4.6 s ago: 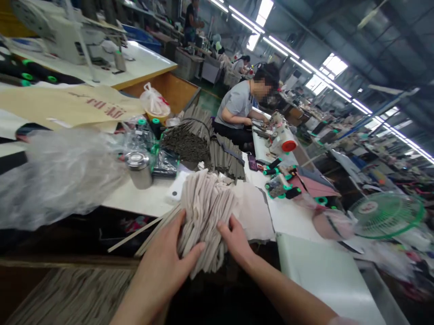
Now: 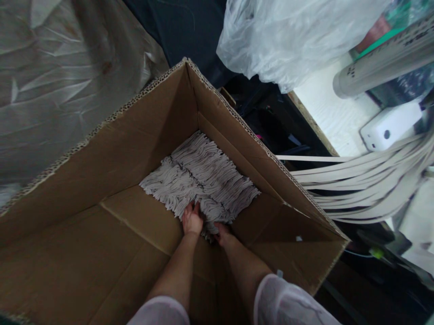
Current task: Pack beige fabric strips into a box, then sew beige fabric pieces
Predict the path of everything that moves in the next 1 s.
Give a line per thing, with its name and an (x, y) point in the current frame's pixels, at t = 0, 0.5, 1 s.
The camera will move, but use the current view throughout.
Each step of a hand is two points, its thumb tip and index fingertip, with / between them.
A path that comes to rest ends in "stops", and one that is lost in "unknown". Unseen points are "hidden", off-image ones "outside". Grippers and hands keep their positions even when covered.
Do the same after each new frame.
left hand: (196, 214)/(198, 202) (198, 214)/(191, 203) (199, 211)/(188, 200)

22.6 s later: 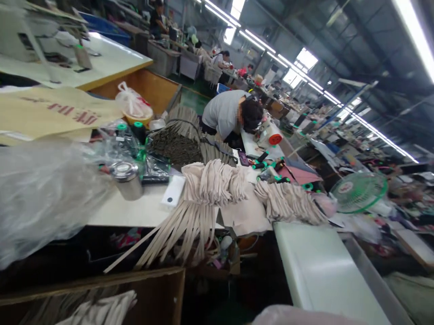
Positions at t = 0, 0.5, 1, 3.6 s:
bundle of folded beige fabric pieces: hidden (246, 216) (328, 241) hidden

